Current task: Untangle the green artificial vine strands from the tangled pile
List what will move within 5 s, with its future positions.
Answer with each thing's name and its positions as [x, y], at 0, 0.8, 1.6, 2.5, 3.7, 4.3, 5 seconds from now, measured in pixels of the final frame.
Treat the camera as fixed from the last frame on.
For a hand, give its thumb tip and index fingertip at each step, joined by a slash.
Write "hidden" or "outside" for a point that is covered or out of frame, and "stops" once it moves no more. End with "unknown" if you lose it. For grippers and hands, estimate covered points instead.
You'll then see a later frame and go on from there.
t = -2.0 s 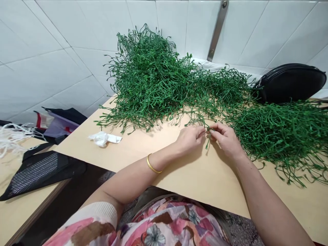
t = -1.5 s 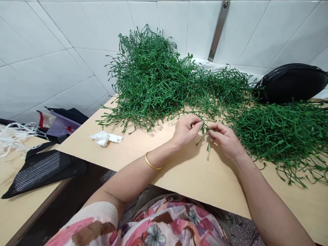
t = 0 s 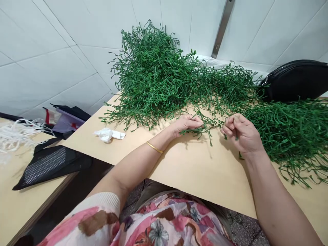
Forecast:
small tangled bunch of green vine strands: [204, 127] [203, 133] [205, 127] [206, 131] [202, 129] [205, 132] [213, 135]
left hand: [204, 125]/[201, 126] [209, 128]/[206, 129] [206, 122]/[201, 124] [208, 127]/[209, 129] [205, 114]/[198, 123] [209, 119]/[203, 129] [199, 110]/[195, 120]
right hand: [234, 118]/[231, 125] [210, 127]/[210, 133] [227, 118]/[225, 123] [222, 122]/[219, 122] [211, 129]/[211, 135] [208, 128]/[208, 122] [235, 124]/[230, 131]

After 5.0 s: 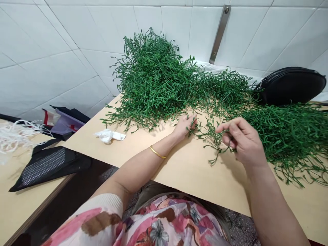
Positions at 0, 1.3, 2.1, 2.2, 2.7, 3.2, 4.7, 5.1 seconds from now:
small tangled bunch of green vine strands: [211, 137] [204, 137] [199, 133] [199, 131] [202, 129] [200, 124] [206, 123] [203, 126]
left hand: [198, 112]/[194, 122] [194, 109]/[191, 120] [208, 124]/[200, 131] [207, 125]/[200, 132] [208, 135]/[203, 131] [177, 112]/[183, 96] [204, 115]/[203, 119] [203, 121]/[202, 120]
right hand: [231, 125]/[227, 132] [252, 112]/[249, 110] [189, 135]/[185, 131] [199, 138]/[195, 133] [204, 125]/[206, 130] [213, 123]/[216, 128] [215, 122]/[217, 128] [220, 122]/[223, 121]

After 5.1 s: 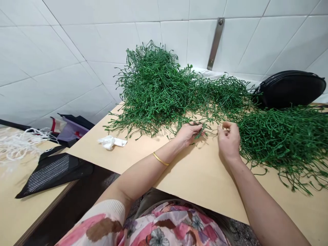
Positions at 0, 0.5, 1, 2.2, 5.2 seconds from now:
small tangled bunch of green vine strands: [203, 131] [207, 136] [208, 135] [208, 137] [203, 132]
left hand: [202, 126]/[201, 125] [205, 125]/[207, 130] [208, 129]/[204, 128] [209, 133]/[207, 132] [205, 128]/[203, 127]
right hand: [220, 127]/[222, 126] [210, 129]/[210, 131] stops

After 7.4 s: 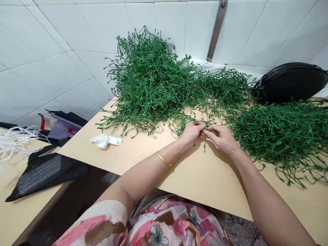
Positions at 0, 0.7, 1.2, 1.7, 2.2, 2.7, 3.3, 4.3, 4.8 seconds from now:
small tangled bunch of green vine strands: [204, 133] [205, 130] [204, 127] [198, 126] [200, 124] [203, 126] [206, 126] [207, 131] [208, 131]
left hand: [207, 125]/[204, 126] [205, 123]/[204, 125] [207, 124]/[205, 125] [201, 119]/[199, 120] [203, 122]/[203, 120] [205, 122]/[202, 121] [207, 124]/[203, 123] [208, 125]/[204, 123] [209, 125]/[206, 127]
right hand: [205, 132]/[207, 136] [213, 128]/[209, 127] [205, 131]/[204, 133] [200, 140]/[201, 146] [260, 118]/[260, 112] [210, 130]/[208, 128] [215, 129]/[210, 125] [212, 128]/[212, 136] [210, 130]/[208, 135]

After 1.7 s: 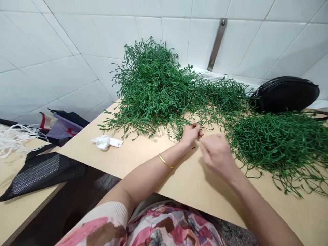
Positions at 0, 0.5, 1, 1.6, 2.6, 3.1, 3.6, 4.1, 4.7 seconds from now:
small tangled bunch of green vine strands: [198, 131] [200, 130] [203, 132] [205, 131] [207, 136] [207, 137] [205, 139] [199, 129] [201, 129]
left hand: [201, 125]/[199, 125] [203, 127]/[202, 125] [205, 128]/[202, 127] [207, 130]/[203, 129] [207, 130]/[204, 129] [208, 131]/[205, 132] [205, 129]/[202, 129] [203, 127]/[201, 126] [203, 129]/[204, 126]
right hand: [199, 145]/[201, 151] [257, 126]/[257, 121] [209, 135]/[207, 133] [214, 135]/[210, 131] [211, 134]/[211, 142] [209, 135]/[208, 140] [204, 142]/[207, 149] [223, 128]/[219, 134] [231, 130]/[228, 123]

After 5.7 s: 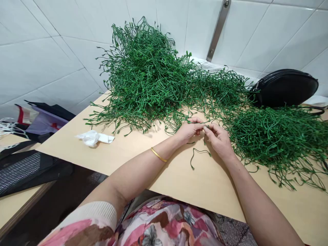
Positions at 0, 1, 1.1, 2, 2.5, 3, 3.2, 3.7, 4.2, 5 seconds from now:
left hand: [206, 126]/[203, 126] [206, 125]/[202, 128] [204, 124]/[200, 126] [202, 121]/[197, 123] [208, 125]/[205, 128] [208, 126]/[205, 130] [209, 126]/[204, 129] [201, 121]/[199, 122] [210, 125]/[204, 127] [213, 129]/[211, 133]
right hand: [205, 129]/[204, 132] [205, 133]/[210, 142] [205, 131]/[207, 139] [204, 138]/[203, 145] [209, 133]/[204, 134] [209, 137]/[205, 138] [208, 133]/[205, 137] [217, 126]/[216, 130] [207, 132]/[206, 132] [252, 123]/[248, 111]

